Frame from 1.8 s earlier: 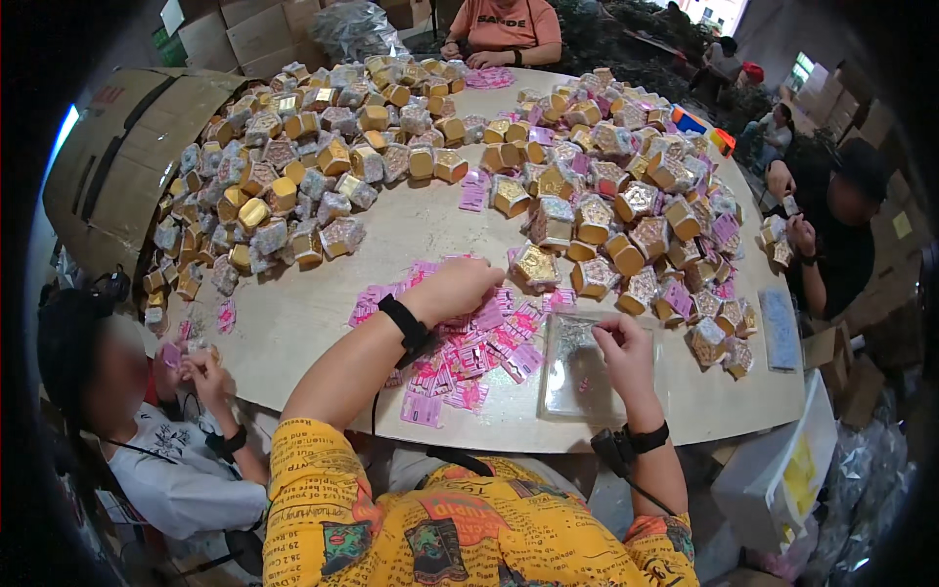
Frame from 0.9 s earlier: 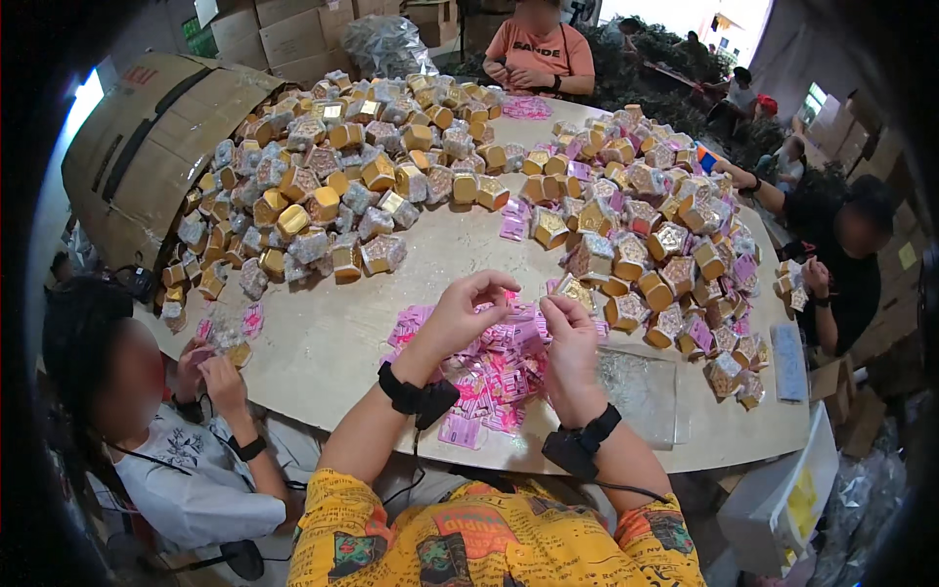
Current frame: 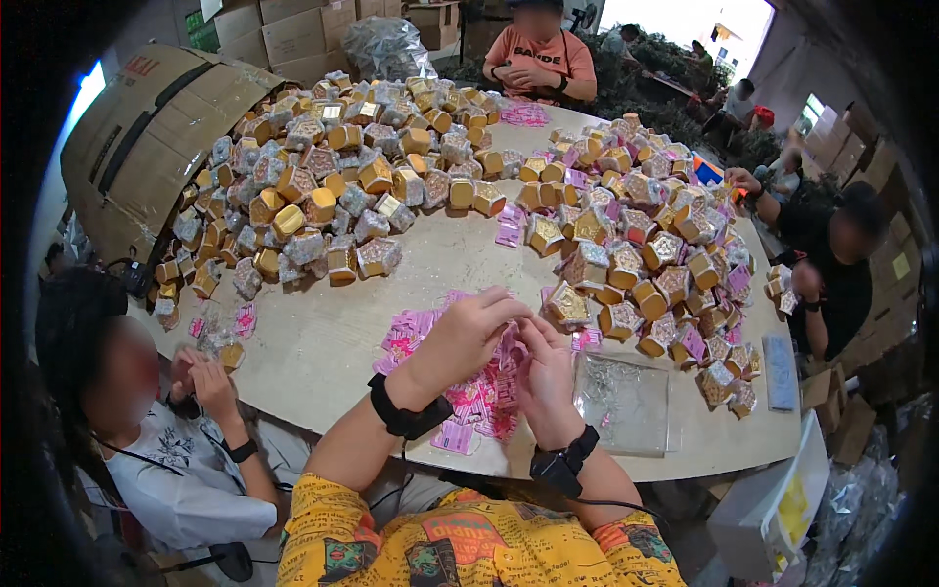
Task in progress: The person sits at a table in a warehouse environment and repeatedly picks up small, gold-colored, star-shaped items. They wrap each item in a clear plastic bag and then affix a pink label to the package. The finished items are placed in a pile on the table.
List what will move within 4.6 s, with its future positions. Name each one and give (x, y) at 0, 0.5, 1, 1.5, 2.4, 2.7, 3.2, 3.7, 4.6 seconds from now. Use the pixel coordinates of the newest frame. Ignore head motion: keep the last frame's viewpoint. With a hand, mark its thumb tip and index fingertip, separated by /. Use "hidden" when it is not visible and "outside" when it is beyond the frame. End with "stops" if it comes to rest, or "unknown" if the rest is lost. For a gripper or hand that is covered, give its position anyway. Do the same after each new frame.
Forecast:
gold and silver house-shaped ornament: (379, 257) (379, 257) (379, 257) (379, 257) (384, 270) (449, 259) (486, 283) (486, 285) (498, 278)
left hand: (507, 326)/(531, 311) (515, 351)/(526, 328) (515, 359)/(509, 349) (515, 342)/(512, 347) (389, 271)/(385, 253) (453, 282)/(443, 237) (488, 309)/(484, 261) (482, 308)/(484, 263) (476, 305)/(495, 269)
right hand: (526, 321)/(522, 313) (527, 331)/(520, 330) (529, 350)/(524, 348) (528, 353)/(525, 342) (540, 338)/(541, 330) (531, 304)/(533, 300) (514, 290)/(521, 288) (514, 293)/(521, 292) (523, 295)/(523, 296)

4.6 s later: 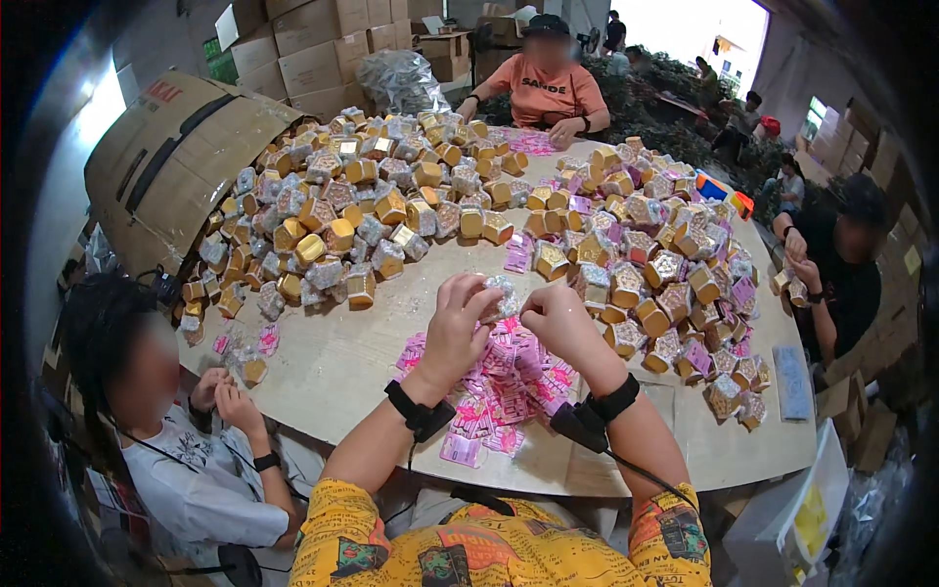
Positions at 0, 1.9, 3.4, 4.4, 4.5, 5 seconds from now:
pink paper label: hidden (527, 358) (508, 355) (529, 373) (529, 373) (541, 378)
left hand: (483, 325)/(498, 292) (521, 375)/(528, 339) (502, 335)/(505, 329) (528, 350)/(526, 349) (529, 351)/(528, 350) (546, 351)/(543, 353)
right hand: (526, 315)/(527, 317) (610, 419)/(612, 410) (636, 407)/(636, 414) (653, 413)/(652, 419) (654, 411)/(652, 415) (571, 408)/(571, 402)

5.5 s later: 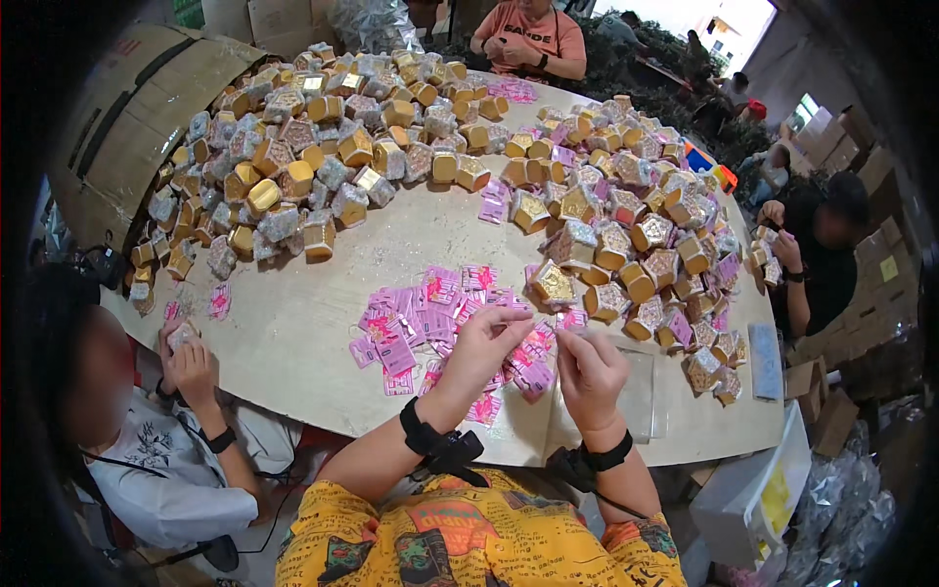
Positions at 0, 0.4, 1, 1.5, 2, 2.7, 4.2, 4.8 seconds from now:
gold and silver house-shaped ornament: (318, 236) (318, 236) (318, 236) (318, 236) (366, 246) (474, 271) (502, 284) (515, 297)
pink paper label: (528, 340) (536, 341) (540, 342) (550, 337) (561, 333) (519, 319) (512, 325) (509, 331)
left hand: (527, 322)/(529, 317) (535, 330)/(533, 324) (527, 360)/(543, 343) (536, 357)/(526, 351) (345, 224)/(336, 214) (451, 292)/(461, 246) (457, 297)/(490, 258) (476, 310)/(509, 271)
right hand: (560, 346)/(561, 334) (556, 328)/(557, 323) (542, 356)/(536, 357) (552, 361)/(545, 352) (564, 359)/(562, 344) (529, 290)/(532, 282) (528, 299)/(531, 295) (548, 300)/(549, 310)

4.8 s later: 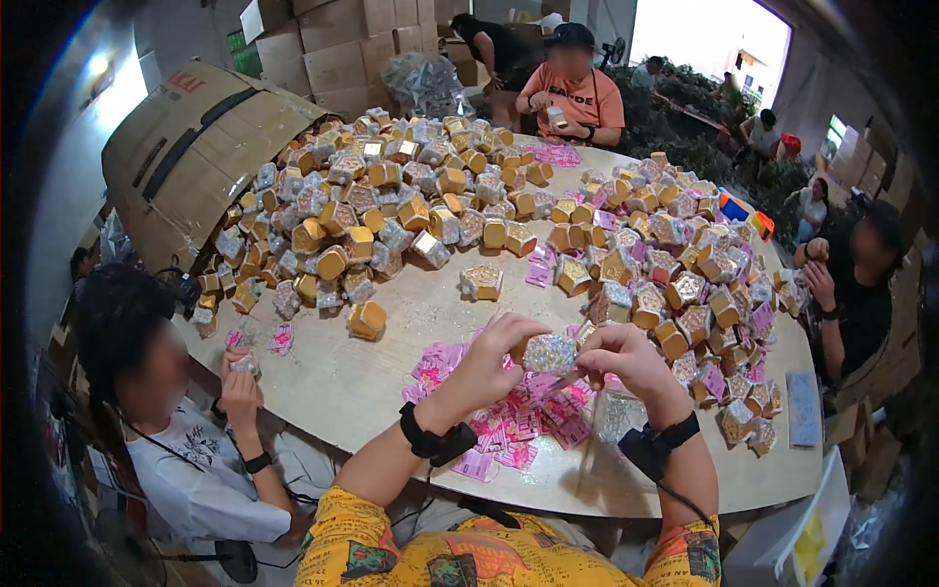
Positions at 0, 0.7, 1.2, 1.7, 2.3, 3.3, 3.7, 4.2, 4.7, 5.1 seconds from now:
gold and silver house-shaped ornament: (547, 354) (550, 365) hidden hidden hidden hidden (658, 243) stops
gold and silver house-shaped ornament: (480, 283) (480, 283) (491, 280) (489, 284) (486, 286) (498, 290) (490, 323) (492, 336) (478, 335) (478, 335)
pink paper label: (544, 384) (563, 399) hidden hidden hidden hidden hidden hidden hidden hidden
left hand: (516, 365)/(547, 331) (515, 372)/(551, 342) (500, 298)/(498, 258) (491, 299)/(484, 275) (488, 306)/(480, 277) (475, 303)/(490, 291) (497, 324)/(495, 313) (511, 371)/(514, 331) (515, 438)/(526, 399) (498, 449)/(522, 406)
right hand: (580, 357)/(581, 366) (568, 381)/(584, 384) (719, 245)/(724, 237) (611, 448)/(613, 433) (620, 431)/(621, 426) (635, 408)/(635, 404) (601, 376)/(598, 373) (587, 386)/(588, 382) (578, 393)/(573, 390) (584, 389)/(581, 384)

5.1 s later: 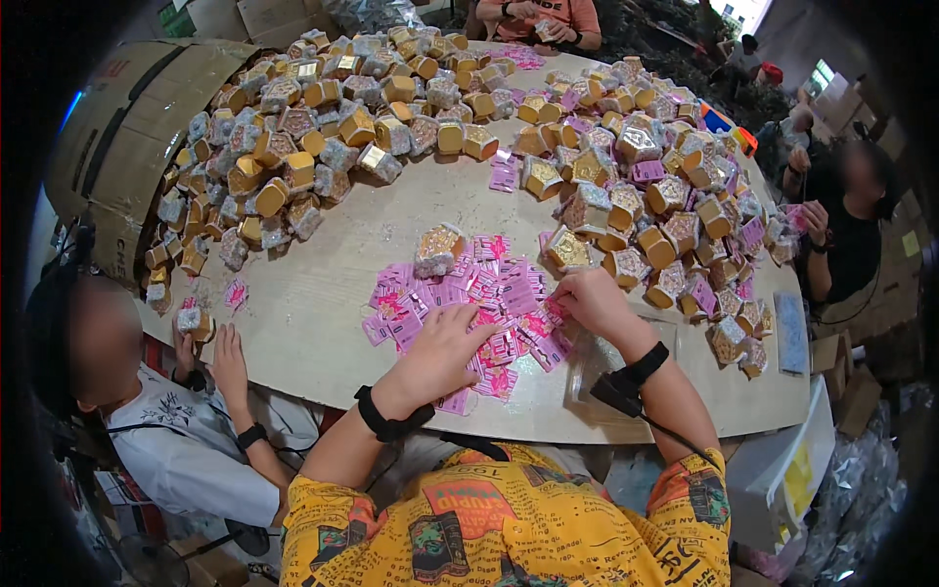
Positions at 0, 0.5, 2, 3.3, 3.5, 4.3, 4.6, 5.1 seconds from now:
gold and silver house-shaped ornament: (439, 251) (439, 251) (439, 251) (439, 251) (439, 251) (441, 226) (448, 245) (457, 250)
pink paper label: hidden (515, 301) (520, 316) (518, 342) (511, 344) (515, 298) (480, 285) (482, 286)
left hand: (474, 376)/(495, 326) (512, 346)/(513, 316) (519, 310)/(520, 304) (514, 322)/(510, 322) (516, 326)/(514, 327) (430, 215)/(430, 206) (417, 226)/(442, 232) (427, 232)/(452, 237)
right hand: (563, 303)/(558, 297) (548, 297)/(550, 302) (531, 300)/(533, 298) (541, 341)/(529, 316) (535, 340)/(529, 324) (531, 292)/(531, 280) (493, 280)/(498, 275) (491, 275)/(498, 271)

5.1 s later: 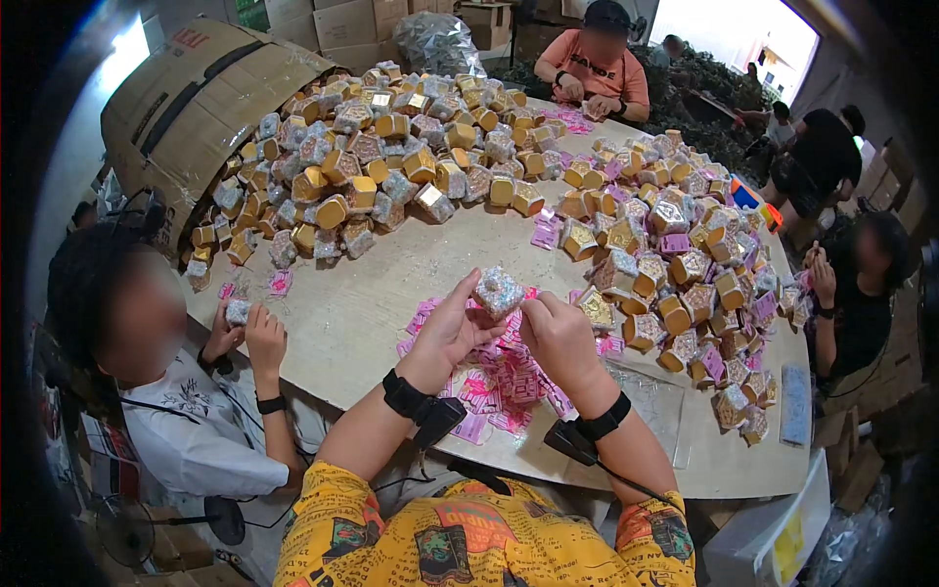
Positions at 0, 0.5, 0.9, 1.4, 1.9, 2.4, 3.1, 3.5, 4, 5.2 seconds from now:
gold and silver house-shaped ornament: (496, 293) (500, 295) (500, 294) (504, 295) (508, 303) (624, 234) hidden hidden hidden hidden
pink paper label: (515, 329) (517, 330) (517, 329) (518, 331) (526, 345) (643, 269) hidden hidden hidden hidden
left hand: (472, 273)/(493, 282) (479, 274)/(493, 281) (479, 273)/(491, 279) (488, 273)/(483, 284) (488, 287)/(493, 290) (494, 340)/(482, 303) (456, 402)/(454, 337) (490, 399)/(488, 374) (576, 372)/(573, 371) (577, 379)/(580, 367)
right hand: (525, 320)/(531, 317) (529, 321)/(532, 314) (530, 322)/(533, 313) (532, 321)/(536, 316) (524, 323)/(532, 328) (649, 246)/(652, 249) (607, 414)/(610, 399) (621, 402)/(622, 401) (634, 395)/(636, 392) (592, 378)/(587, 386)

